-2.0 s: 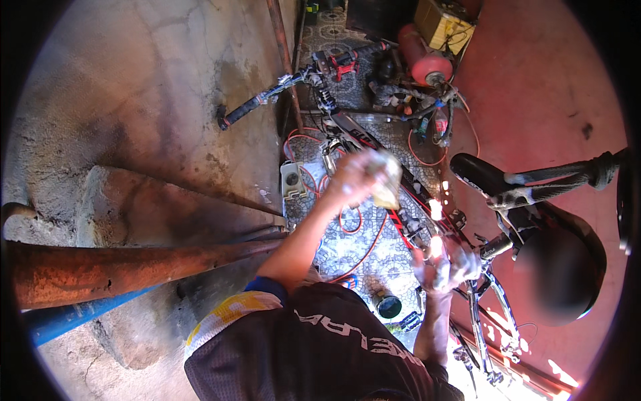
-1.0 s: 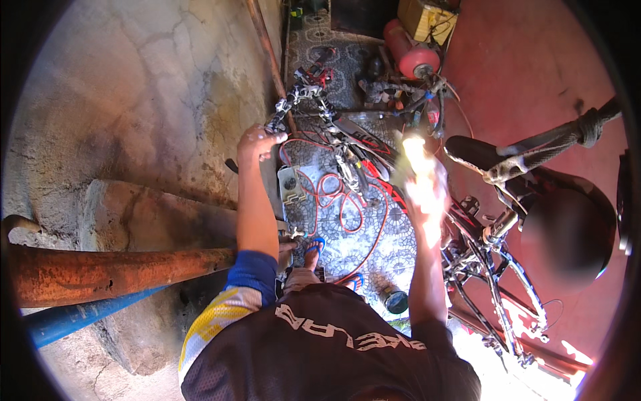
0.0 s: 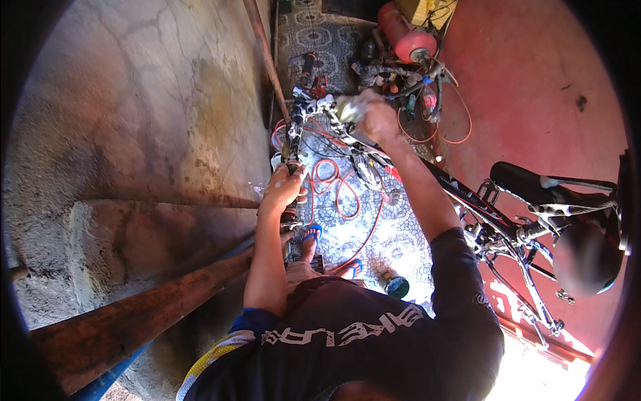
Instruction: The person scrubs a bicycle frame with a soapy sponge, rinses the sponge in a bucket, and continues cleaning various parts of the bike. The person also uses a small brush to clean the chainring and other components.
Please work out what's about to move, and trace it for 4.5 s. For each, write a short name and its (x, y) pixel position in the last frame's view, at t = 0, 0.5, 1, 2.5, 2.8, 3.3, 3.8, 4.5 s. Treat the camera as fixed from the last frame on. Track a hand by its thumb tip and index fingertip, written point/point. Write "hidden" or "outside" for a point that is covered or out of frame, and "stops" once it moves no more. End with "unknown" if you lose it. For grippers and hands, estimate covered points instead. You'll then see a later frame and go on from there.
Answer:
yellow-green soapy sponge: (350, 109) (325, 111) (311, 104) (297, 189) (298, 167) (330, 226) (349, 189) (381, 193)
black and red bicycle frame: (441, 190) (444, 190) (442, 195) (425, 184) (431, 184) (428, 180) (421, 176) (414, 188)
left hand: (305, 163)/(301, 171) (314, 159)/(312, 165) (311, 164)/(307, 170) (276, 158)/(292, 164) (274, 140)/(294, 146) (318, 131)/(322, 135) (325, 109)/(334, 112) (329, 99)/(327, 101)
right hand: (356, 116)/(355, 104) (336, 122)/(333, 118) (313, 122)/(309, 102) (303, 199)/(306, 176) (304, 182)/(309, 164) (329, 241)/(334, 225) (356, 186)/(352, 176) (384, 202)/(389, 182)

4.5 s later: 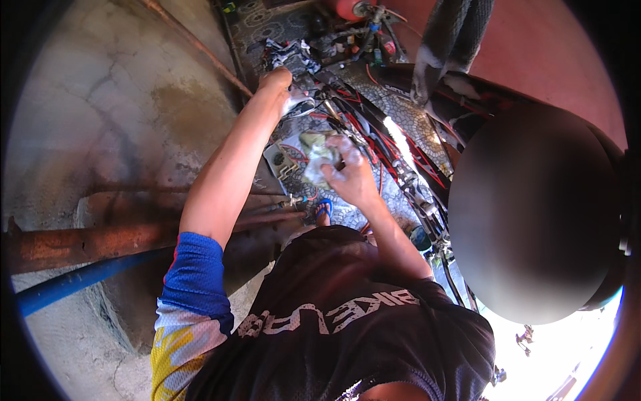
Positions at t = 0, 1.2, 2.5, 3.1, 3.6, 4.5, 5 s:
yellow-green soapy sponge: (317, 155) (427, 156) (443, 159) (588, 298) hidden (397, 35) (532, 226)
black and red bicycle frame: (394, 145) (393, 141) (401, 165) (394, 165) (403, 160) (403, 138) (430, 145)
left hand: (284, 71)/(286, 73) (256, 79)/(262, 88) (231, 79)/(238, 80) (448, 204)/(442, 163) (470, 208)/(471, 167) (472, 172)/(466, 137) (467, 170)/(460, 131)
right hand: (322, 164)/(326, 143) (416, 183)/(420, 148) (436, 175)/(464, 177) (550, 301)/(578, 296) (569, 107)/(566, 85) (370, 103)/(382, 74) (515, 225)/(528, 224)

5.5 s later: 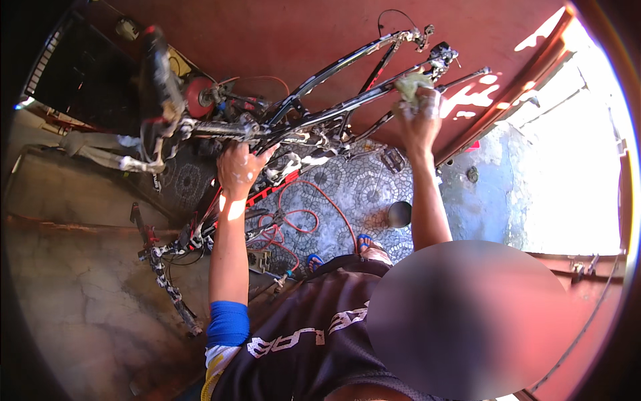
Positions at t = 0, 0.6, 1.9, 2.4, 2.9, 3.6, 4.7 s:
yellow-green soapy sponge: (413, 86) (289, 147) (299, 135) (310, 110) (318, 92) (300, 130) (275, 143)
black and red bicycle frame: (268, 160) (259, 171) stops
left hand: (275, 148)/(251, 143) (258, 154)/(234, 145) (271, 148)/(251, 145) (271, 146)/(254, 141) (268, 151)/(252, 142) (273, 141)/(258, 138) (269, 148)/(257, 137)
right hand: (398, 102)/(413, 92) (292, 160)/(291, 145) (299, 119)/(291, 108) (305, 109)/(305, 102) (319, 91)/(323, 86) (320, 129)/(324, 124) (269, 150)/(281, 137)

